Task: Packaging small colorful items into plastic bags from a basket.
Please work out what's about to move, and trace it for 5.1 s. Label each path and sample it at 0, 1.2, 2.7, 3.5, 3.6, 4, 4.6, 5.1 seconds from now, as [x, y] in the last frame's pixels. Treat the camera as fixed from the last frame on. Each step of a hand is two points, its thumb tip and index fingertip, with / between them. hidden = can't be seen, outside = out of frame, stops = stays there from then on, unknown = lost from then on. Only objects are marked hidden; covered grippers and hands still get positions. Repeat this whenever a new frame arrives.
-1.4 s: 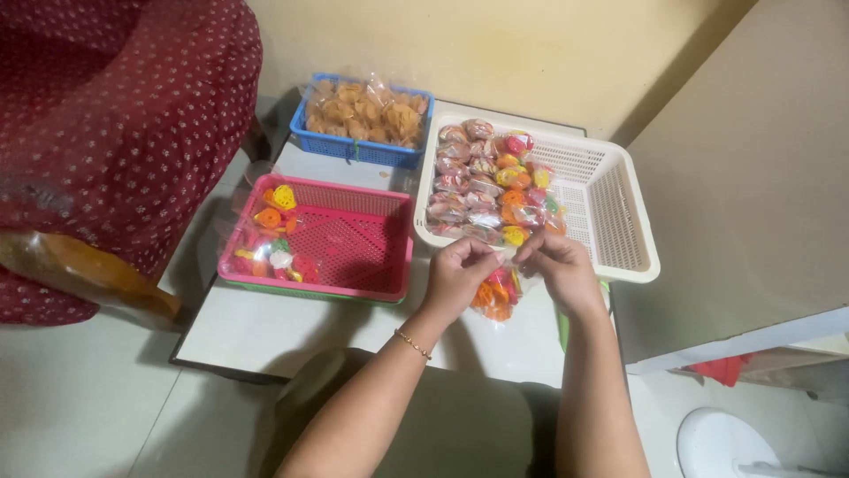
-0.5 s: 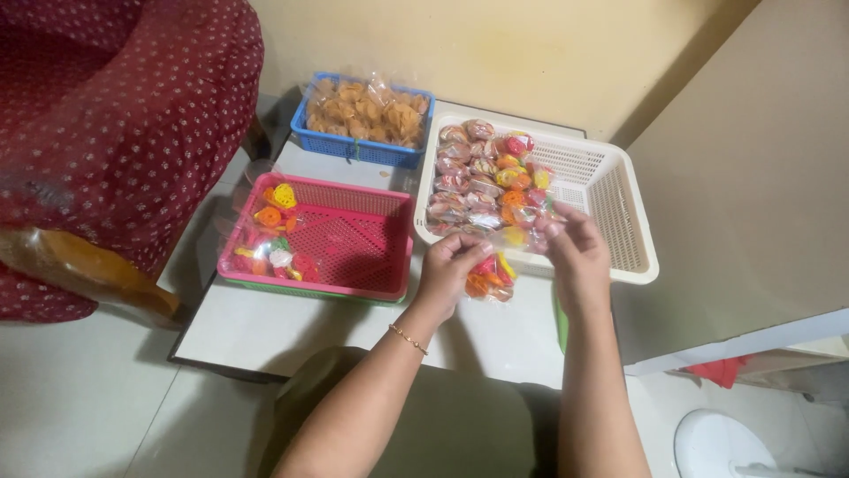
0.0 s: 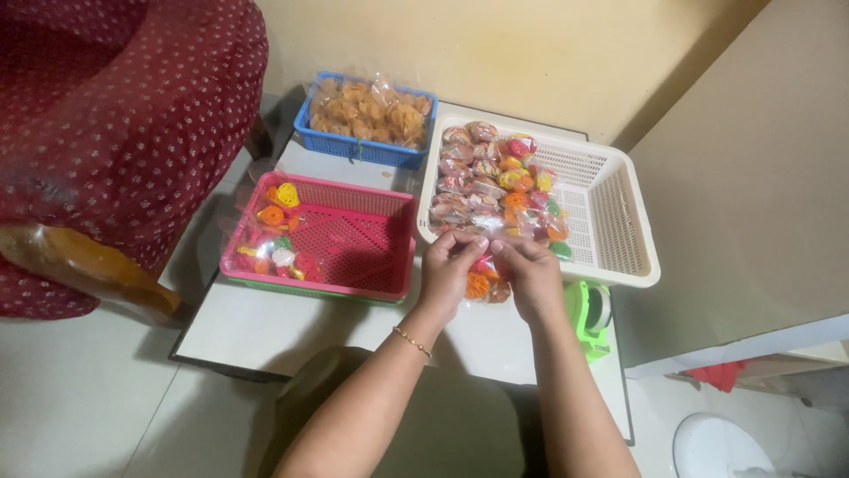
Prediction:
left hand: [487, 242]/[485, 241] [490, 230]/[490, 226] [495, 246]/[494, 241] [483, 228]/[482, 230] [484, 233]/[484, 235] [498, 248]/[498, 243] [501, 257]/[504, 244] [501, 260]/[504, 248]
right hand: [493, 244]/[493, 244] [497, 255]/[501, 239] [506, 257]/[501, 250] [511, 258]/[510, 251] [519, 252]/[514, 236] [496, 260]/[500, 254] [504, 255]/[508, 246] [509, 255]/[512, 247]

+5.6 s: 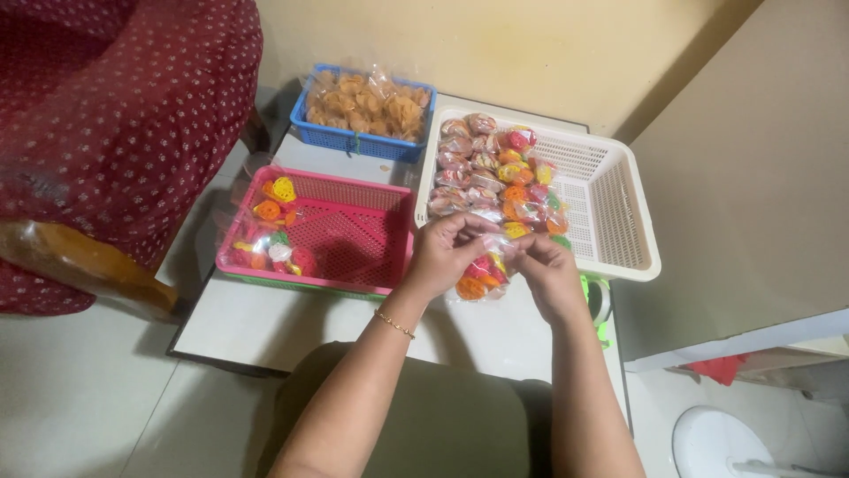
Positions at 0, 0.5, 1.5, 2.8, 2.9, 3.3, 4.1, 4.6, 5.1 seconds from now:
clear bag of red, orange and yellow snacks: [483, 274] [486, 274] [497, 275] [493, 250] [492, 246] [495, 245] [494, 244] [496, 242] [503, 242]
left hand: [493, 244]/[498, 231] [504, 256]/[501, 222] [503, 252]/[503, 231] [496, 246]/[490, 225] [499, 245]/[487, 216] [500, 250]/[491, 220] [500, 235]/[493, 216] [495, 233]/[489, 214] [501, 235]/[495, 218]
right hand: [507, 256]/[506, 248] [501, 254]/[507, 248] [508, 241]/[513, 235] [501, 249]/[520, 231] [496, 245]/[507, 229] [507, 241]/[504, 231] [506, 239]/[510, 232] [527, 238]/[520, 230] [634, 260]/[633, 259]

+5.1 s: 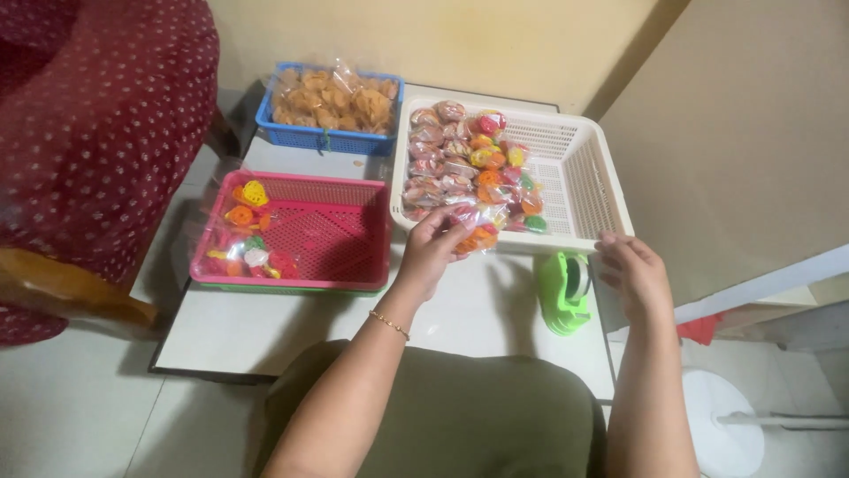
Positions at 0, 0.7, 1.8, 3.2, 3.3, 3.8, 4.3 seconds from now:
clear bag of red, orange and yellow snacks: [476, 230] [484, 231] [480, 230] [486, 229] [485, 226] [464, 209] [483, 216]
left hand: [473, 223]/[468, 207] [481, 224]/[472, 211] [475, 226]/[468, 210] [486, 244]/[477, 212] [483, 238]/[474, 209] [453, 210]/[443, 192] [477, 232]/[470, 215]
right hand: [606, 238]/[605, 237] [585, 302]/[593, 308] [584, 334]/[597, 331] [494, 234]/[515, 216] [491, 232]/[510, 212] [483, 239]/[493, 215] [479, 224]/[480, 207]

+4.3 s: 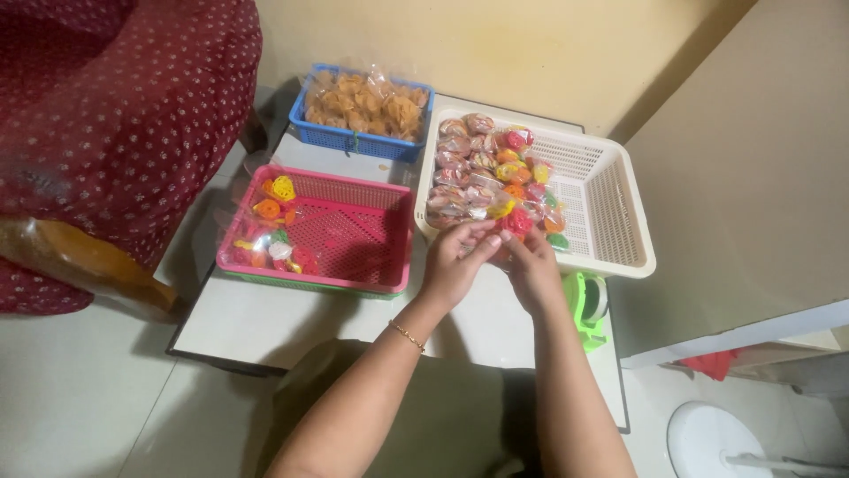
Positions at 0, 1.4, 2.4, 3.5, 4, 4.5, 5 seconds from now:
clear bag of red, orange and yellow snacks: [509, 226] [482, 244] [514, 227] [540, 149] [527, 141] stops
left hand: [504, 240]/[497, 224] [487, 229]/[478, 228] [504, 229]/[491, 222] [523, 165]/[521, 147] [521, 167]/[511, 145] [523, 170]/[508, 148] [426, 198]/[424, 172]
right hand: [504, 233]/[506, 216] [488, 259]/[492, 241] [490, 234]/[514, 213] [532, 162]/[550, 152] [530, 149]/[533, 146] [552, 142]/[553, 150] [498, 142]/[502, 132]

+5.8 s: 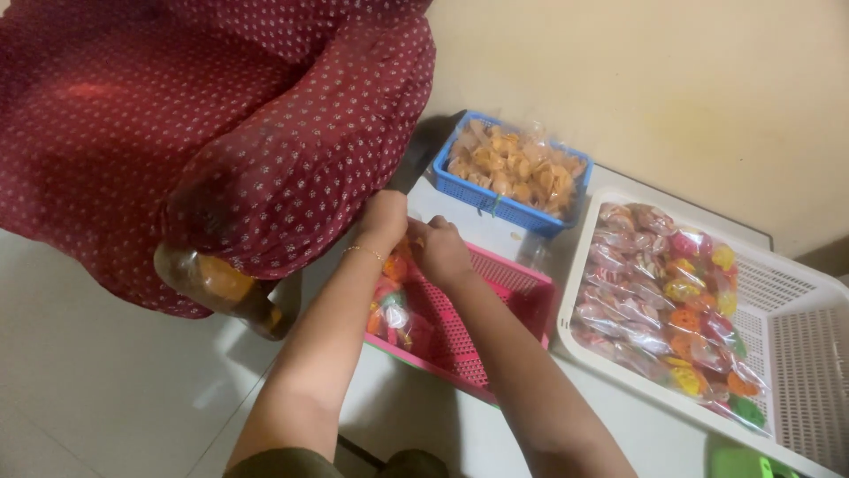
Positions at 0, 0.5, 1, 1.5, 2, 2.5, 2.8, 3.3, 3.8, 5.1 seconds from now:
clear bag of orange and yellow wheel snacks: [402, 250] [471, 241] [664, 361] [712, 416] [693, 399] [689, 396] [683, 397] [688, 393] [689, 399] [688, 388]
left hand: [395, 218]/[400, 214] [464, 207]/[476, 210] [675, 277]/[670, 262] [707, 447]/[709, 386] [720, 404]/[702, 351] [700, 361]/[690, 353] [684, 347]/[674, 340] [692, 360]/[687, 353] [693, 367]/[692, 359] [677, 347]/[672, 343]
right hand: [411, 245]/[408, 234] [494, 245]/[501, 241] [697, 342]/[700, 330] [750, 406]/[783, 370] [712, 358]/[708, 351] [718, 355]/[715, 343] [700, 358]/[696, 352] [717, 354]/[713, 348] [707, 376]/[702, 357] [728, 357]/[739, 318]

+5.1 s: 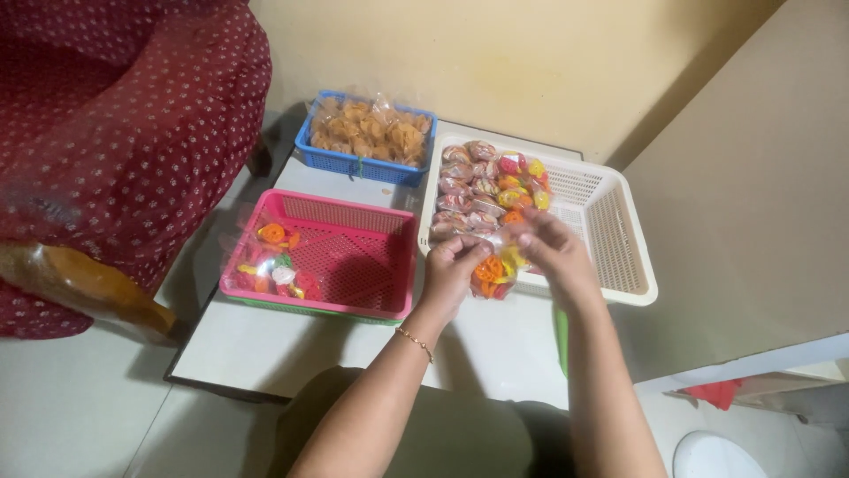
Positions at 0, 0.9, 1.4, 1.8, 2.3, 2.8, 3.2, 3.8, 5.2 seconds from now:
clear bag of orange and yellow wheel snacks: [494, 271] [483, 289] [479, 287] [475, 286] [475, 286] [474, 286] [475, 284] [480, 287] [486, 289]
left hand: [490, 246]/[488, 245] [493, 251]/[492, 241] [489, 245]/[490, 241] [480, 245]/[483, 236] [485, 247]/[486, 240] [491, 238]/[492, 243] [487, 244]/[486, 240] [500, 253]/[498, 249] [502, 265]/[505, 253]
right hand: [517, 238]/[527, 209] [496, 260]/[495, 251] [493, 262]/[494, 249] [491, 273]/[486, 253] [490, 275]/[485, 262] [488, 269]/[488, 263] [493, 271]/[489, 269] [494, 269]/[496, 265] [503, 264]/[507, 257]

